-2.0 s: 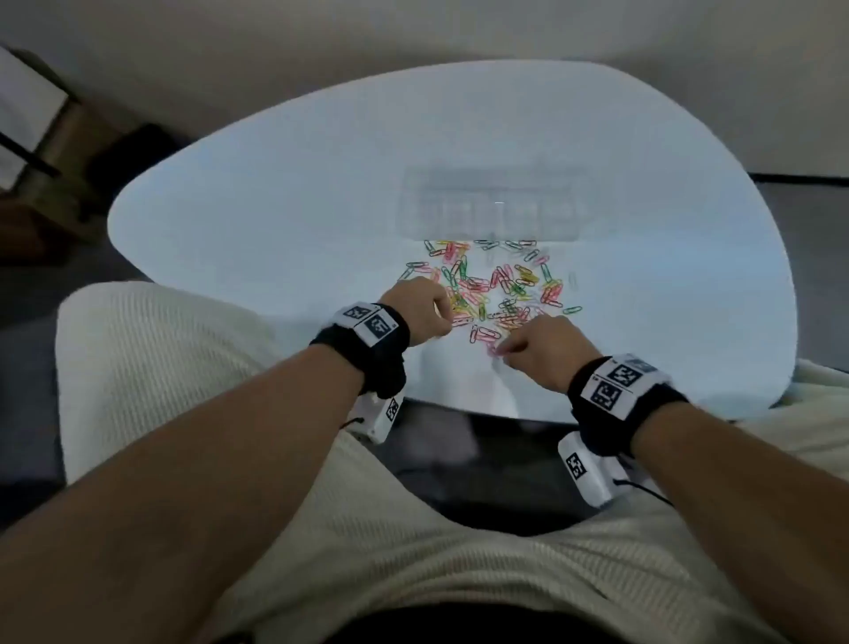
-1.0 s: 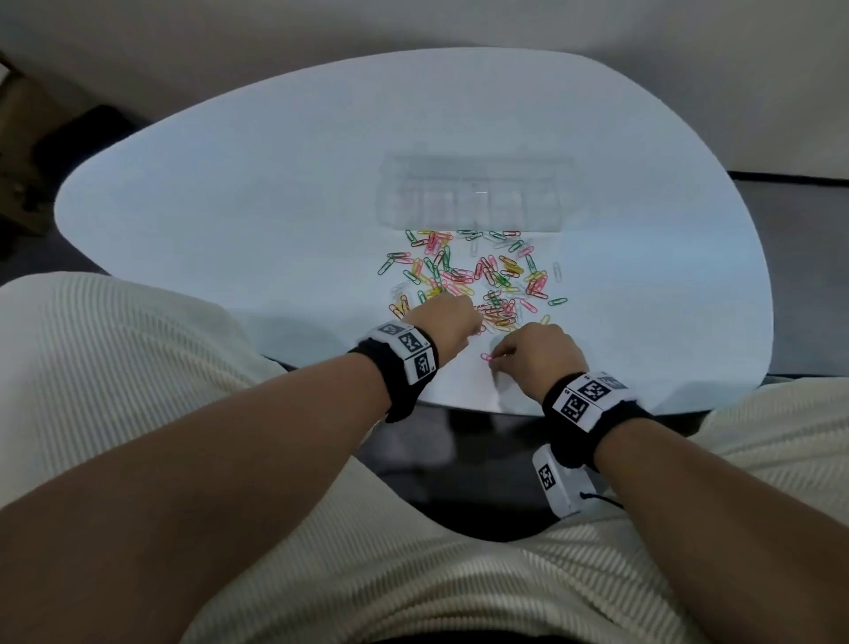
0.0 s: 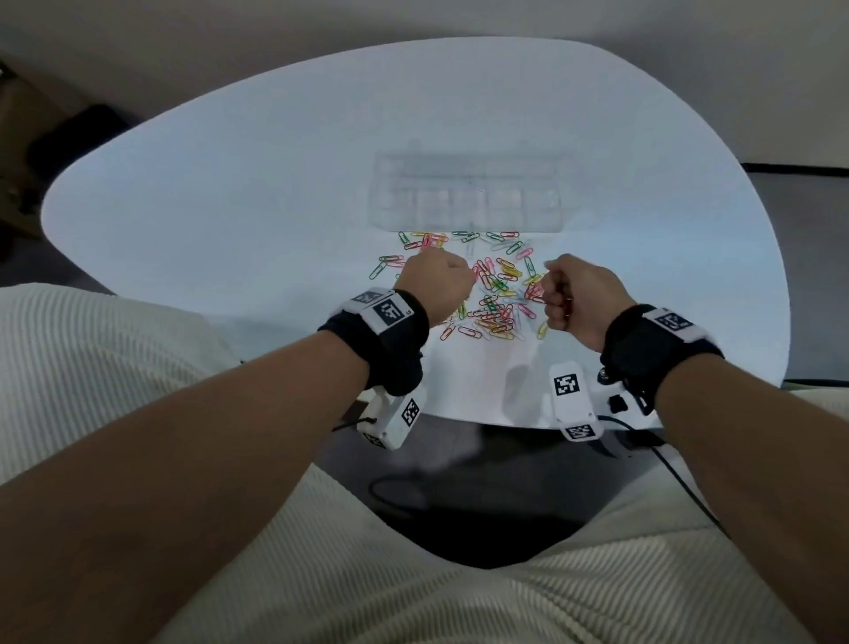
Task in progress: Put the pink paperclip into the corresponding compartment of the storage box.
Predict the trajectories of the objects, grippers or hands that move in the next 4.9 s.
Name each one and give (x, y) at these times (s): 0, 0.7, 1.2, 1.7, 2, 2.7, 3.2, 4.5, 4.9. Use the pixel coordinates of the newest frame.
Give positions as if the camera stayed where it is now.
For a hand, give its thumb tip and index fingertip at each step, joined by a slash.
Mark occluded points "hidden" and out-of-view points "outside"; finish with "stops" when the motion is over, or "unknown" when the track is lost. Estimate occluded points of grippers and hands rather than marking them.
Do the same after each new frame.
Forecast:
left hand: (461, 277)/(458, 294) (494, 301)/(497, 294) (491, 301)/(494, 301) (483, 306)/(475, 313) (462, 277)/(457, 295) (467, 277)/(480, 302) (486, 252)/(487, 263) (558, 151)/(568, 157) (532, 274)/(538, 274)
right hand: (546, 272)/(553, 290) (520, 310)/(522, 304) (534, 310)/(540, 319) (568, 283)/(578, 296) (556, 272)/(569, 289) (534, 287)/(540, 278) (574, 244)/(597, 248) (615, 176)/(602, 179) (569, 266)/(560, 259)

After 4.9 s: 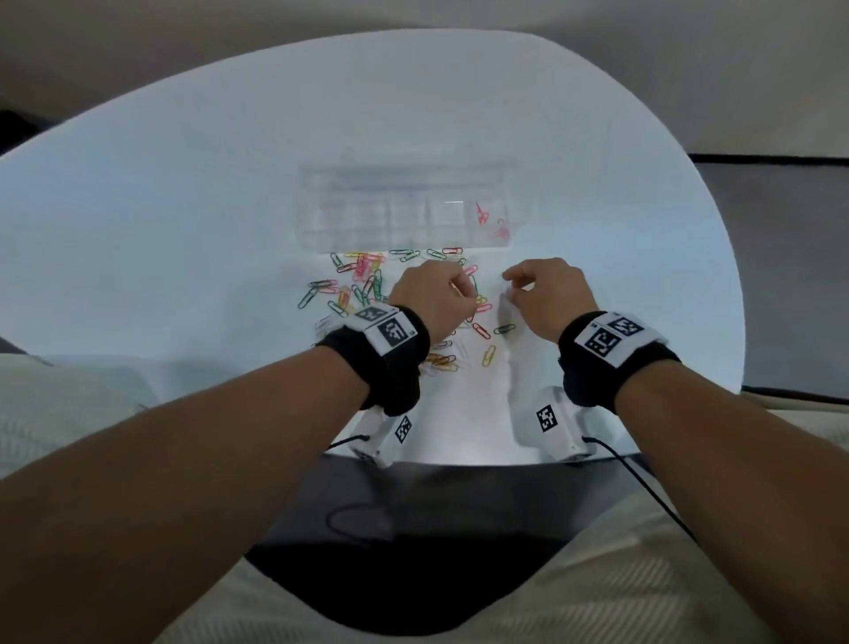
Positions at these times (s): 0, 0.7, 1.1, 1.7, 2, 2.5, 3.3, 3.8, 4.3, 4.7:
yellow paperclips: (488, 356) (488, 355) (494, 345) (503, 329) hidden hidden hidden hidden hidden hidden
left hand: (470, 300)/(476, 299) (432, 365)/(441, 359) (444, 371)/(451, 357) (434, 337)/(432, 337) (393, 322)/(400, 329) (421, 351)/(427, 351) (428, 342)/(433, 333) (416, 318)/(411, 334) (410, 290)/(394, 327) (397, 309)/(413, 322)
right hand: (513, 286)/(505, 277) (496, 343)/(484, 339) (489, 361)/(482, 361) (493, 317)/(481, 319) (461, 317)/(444, 315) (470, 322)/(468, 321) (472, 317)/(479, 324) (484, 327)/(480, 322) (514, 308)/(511, 309) (482, 308)/(480, 306)

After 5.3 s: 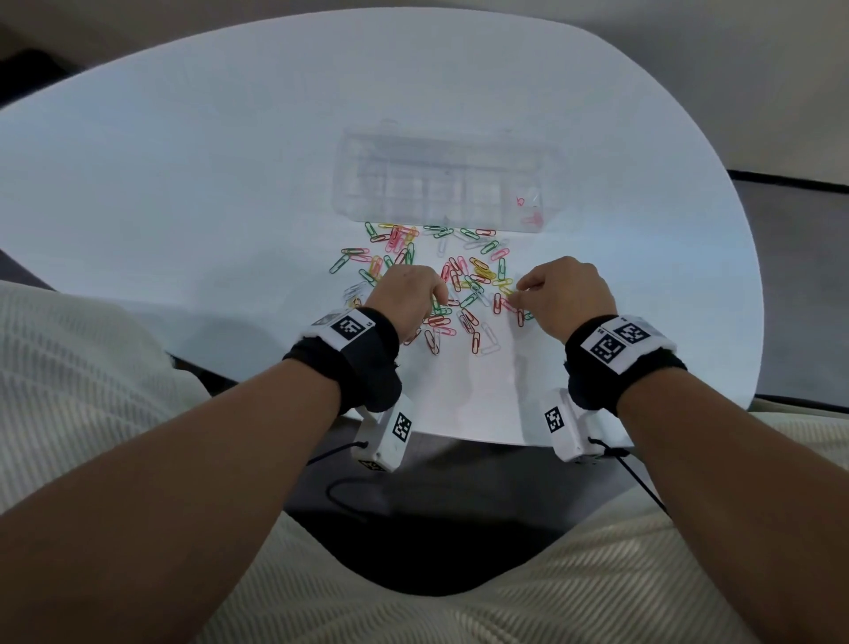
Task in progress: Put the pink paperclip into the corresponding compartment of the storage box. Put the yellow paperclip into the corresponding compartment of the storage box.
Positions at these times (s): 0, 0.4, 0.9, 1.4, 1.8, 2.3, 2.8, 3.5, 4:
yellow paperclips: hidden hidden hidden hidden hidden hidden (472, 171) (489, 194) (489, 194)
yellow paperclips: hidden hidden hidden hidden hidden (525, 188) (481, 211) stops
left hand: (423, 292)/(443, 304) (422, 298)/(441, 303) (423, 302)/(437, 304) (441, 296)/(449, 315) (422, 279)/(444, 300) (460, 152)/(470, 181) (480, 127)/(493, 149) (475, 238)/(485, 235) (473, 339)/(470, 335)
right hand: (508, 293)/(516, 290) (522, 287)/(521, 293) (534, 258)/(529, 275) (499, 300)/(514, 303) (535, 272)/(547, 281) (514, 128)/(512, 142) (565, 112)/(541, 139) (522, 267)/(512, 267) (536, 306)/(527, 313)

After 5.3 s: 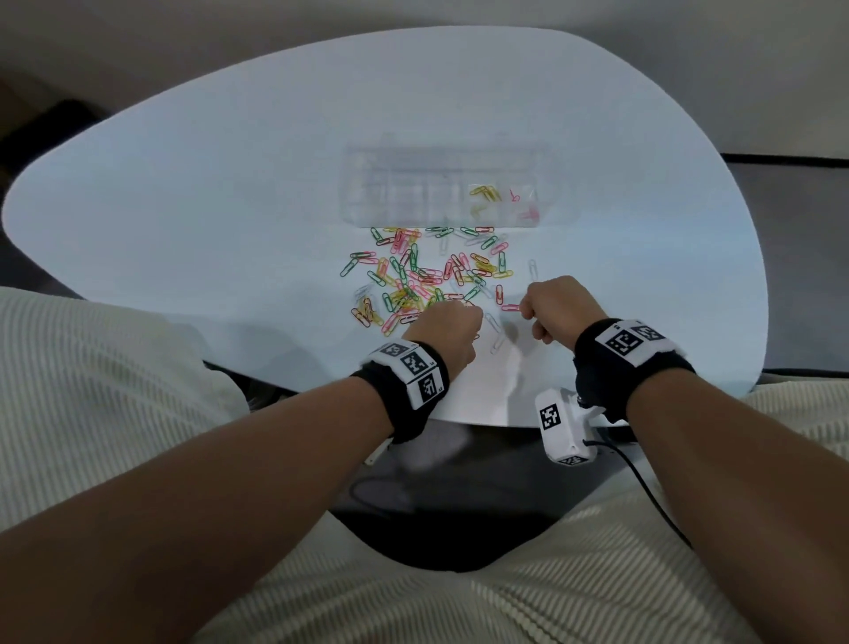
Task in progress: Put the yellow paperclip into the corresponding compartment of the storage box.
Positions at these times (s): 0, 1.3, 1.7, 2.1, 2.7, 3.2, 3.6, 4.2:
left hand: (463, 336)/(469, 324) (426, 326)/(414, 320) (417, 328)/(411, 325) (429, 315)/(417, 314) (425, 268)/(416, 276) (431, 224)/(453, 239) (422, 159)/(433, 167) (446, 134)/(451, 154)
right hand: (535, 310)/(525, 322) (455, 345)/(450, 343) (454, 333)/(466, 334) (456, 325)/(458, 319) (502, 264)/(517, 270) (495, 233)/(495, 249) (466, 161)/(446, 162) (490, 135)/(482, 138)

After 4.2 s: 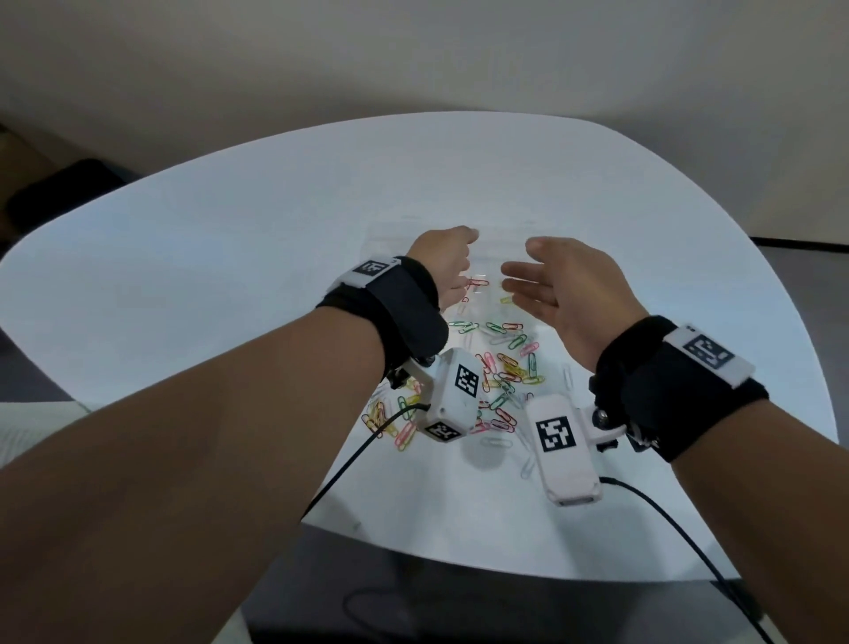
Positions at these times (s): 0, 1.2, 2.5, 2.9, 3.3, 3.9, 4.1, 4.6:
left hand: (479, 235)/(482, 254) (408, 434)/(400, 433) (459, 451)/(471, 439) (500, 452)/(504, 444) (485, 460)/(482, 454) (497, 453)/(497, 459) (454, 412)/(463, 432) (492, 431)/(485, 419)
right hand: (530, 245)/(520, 245) (481, 450)/(474, 447) (536, 431)/(532, 429) (517, 452)/(529, 446) (520, 450)/(538, 457) (578, 382)/(597, 421) (542, 392)/(579, 426) (520, 484)/(524, 474)

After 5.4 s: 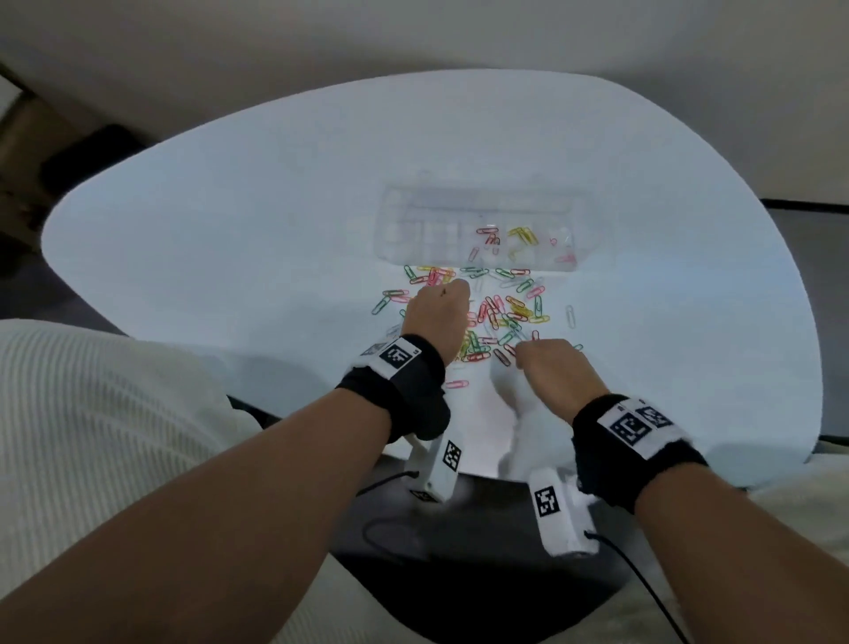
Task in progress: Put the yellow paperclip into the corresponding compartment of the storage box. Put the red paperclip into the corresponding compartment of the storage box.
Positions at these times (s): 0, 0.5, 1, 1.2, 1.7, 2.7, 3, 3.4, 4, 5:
white paperclips: hidden (501, 227) (470, 223) hidden hidden hidden hidden hidden hidden hidden
white paperclips: hidden (430, 230) (416, 219) (430, 206) hidden hidden hidden hidden hidden hidden
left hand: (462, 285)/(465, 309) (425, 231)/(418, 226) (420, 186)/(437, 201) (431, 167)/(440, 190) (439, 235)/(456, 243) (421, 363)/(424, 357) (449, 352)/(448, 350) (471, 361)/(474, 362) (467, 323)/(466, 337) (507, 385)/(501, 366)
right hand: (518, 354)/(528, 375) (486, 216)/(491, 211) (444, 157)/(442, 191) (488, 161)/(482, 186) (536, 297)/(523, 307) (493, 362)/(489, 351) (493, 360)/(483, 363) (544, 359)/(546, 365) (551, 347)/(545, 342) (526, 358)/(538, 371)

